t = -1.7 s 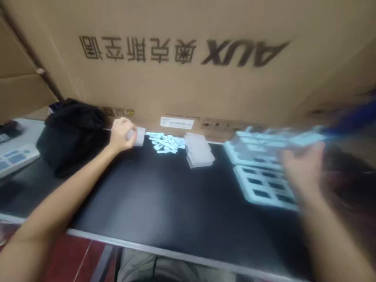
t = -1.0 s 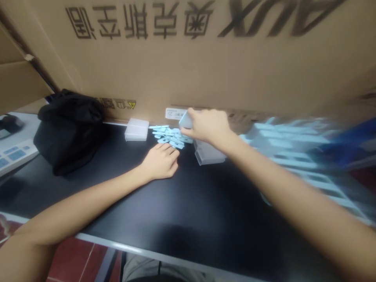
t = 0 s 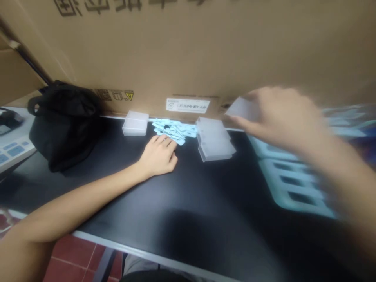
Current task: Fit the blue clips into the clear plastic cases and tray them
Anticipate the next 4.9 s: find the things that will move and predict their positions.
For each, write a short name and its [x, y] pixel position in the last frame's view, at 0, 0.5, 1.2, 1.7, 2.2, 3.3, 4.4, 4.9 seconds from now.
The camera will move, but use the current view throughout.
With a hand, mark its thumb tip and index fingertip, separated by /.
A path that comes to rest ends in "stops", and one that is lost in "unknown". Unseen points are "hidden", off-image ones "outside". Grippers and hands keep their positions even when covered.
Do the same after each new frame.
clear plastic case: [244, 110] [226, 111] [211, 120] stops
clear plastic case: hidden hidden hidden hidden [284, 141] [290, 143] [309, 149] [254, 176]
blue slotted lid: hidden hidden hidden hidden hidden [289, 133] [300, 137] [235, 169]
left hand: [173, 153]/[173, 151] [179, 152]/[180, 148] [195, 140]/[193, 134] [195, 142]/[194, 135] [193, 142]/[192, 135] [195, 141]/[194, 132] [204, 136]/[200, 132] [213, 118]/[215, 114]
right hand: [233, 116]/[248, 98] [219, 118]/[222, 105] [210, 124]/[206, 116] [270, 119]/[267, 112] unknown

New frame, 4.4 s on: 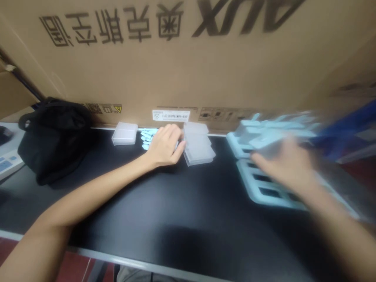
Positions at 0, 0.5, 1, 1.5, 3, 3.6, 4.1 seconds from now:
clear plastic case: [270, 150] [226, 176] [218, 180] [217, 189] [218, 178] [212, 137] [201, 136]
blue slotted lid: [266, 140] [215, 172] [206, 178] [206, 189] hidden hidden hidden
left hand: [186, 143]/[183, 140] [188, 127]/[191, 124] [156, 125]/[158, 122] [211, 205]/[205, 181] [155, 130]/[161, 126] [184, 153]/[181, 154] [184, 158]/[185, 157]
right hand: [250, 152]/[264, 141] [216, 182]/[212, 168] [212, 186]/[208, 173] [203, 195]/[205, 182] [204, 185]/[209, 163] [209, 145]/[207, 129] [201, 142]/[200, 133]

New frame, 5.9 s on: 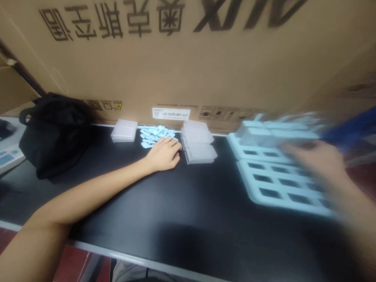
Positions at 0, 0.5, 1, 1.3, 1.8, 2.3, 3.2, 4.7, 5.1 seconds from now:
clear plastic case: [301, 146] [311, 142] [231, 181] [204, 198] [204, 195] [200, 198] [195, 197] [213, 155] [207, 150]
blue slotted lid: [301, 136] [314, 132] [229, 168] [202, 190] [199, 184] [194, 188] [175, 149] hidden hidden
blue plastic stick: hidden hidden hidden hidden [173, 123] [152, 124] hidden hidden hidden
left hand: [178, 154]/[179, 152] [177, 153]/[178, 152] [218, 157]/[197, 161] [221, 181]/[201, 181] [177, 118]/[164, 121] [154, 126]/[152, 125] [179, 160]/[177, 148] [202, 149]/[192, 149] [193, 159]/[197, 156]
right hand: [278, 144]/[292, 148] [288, 138]/[318, 140] [213, 183]/[223, 170] [193, 202]/[195, 184] [196, 202]/[205, 189] [194, 205]/[203, 194] [192, 206]/[201, 196] [216, 161]/[223, 137] [213, 156]/[212, 139]

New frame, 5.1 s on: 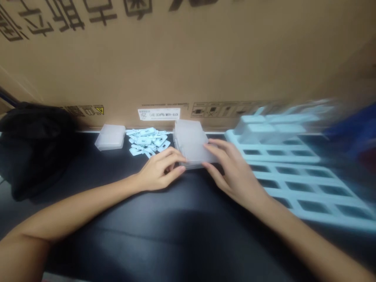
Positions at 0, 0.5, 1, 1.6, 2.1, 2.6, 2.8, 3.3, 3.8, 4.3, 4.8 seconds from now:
clear plastic case: hidden hidden [288, 139] [283, 138] [308, 133] [216, 116] [180, 122] [162, 126] [157, 117] [155, 208] [118, 162]
blue lid with stick: hidden hidden [288, 129] [284, 128] [306, 121] [203, 108] [167, 120] [152, 127] hidden hidden hidden
left hand: [183, 169]/[188, 164] [182, 169]/[181, 163] [179, 171]/[177, 174] [186, 192]/[187, 193] unknown
right hand: [206, 163]/[202, 144] [243, 150]/[262, 121] [263, 143]/[282, 152] [260, 143]/[284, 157] [274, 133]/[292, 127] [201, 129]/[213, 114] [165, 132]/[178, 114] [150, 136]/[158, 118] [147, 128]/[158, 109] [147, 223]/[148, 203] [264, 131]/[279, 127]

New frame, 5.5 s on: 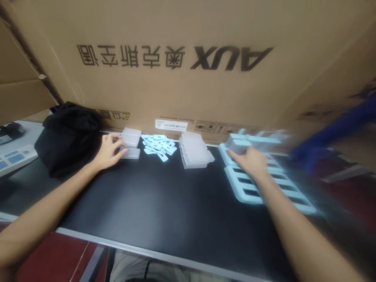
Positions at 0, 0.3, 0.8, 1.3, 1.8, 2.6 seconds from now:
clear plastic case: [240, 149] [240, 149] [238, 149] [211, 141] [182, 132] [161, 145]
blue lid with stick: [241, 140] [241, 140] [240, 140] [208, 136] [175, 131] [153, 145]

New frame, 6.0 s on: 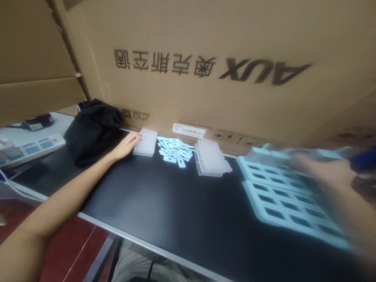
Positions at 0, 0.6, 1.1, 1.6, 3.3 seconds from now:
clear plastic case: [267, 153] [221, 132] [194, 140] [179, 135] [144, 145]
blue lid with stick: [265, 146] [214, 128] [188, 138] hidden hidden

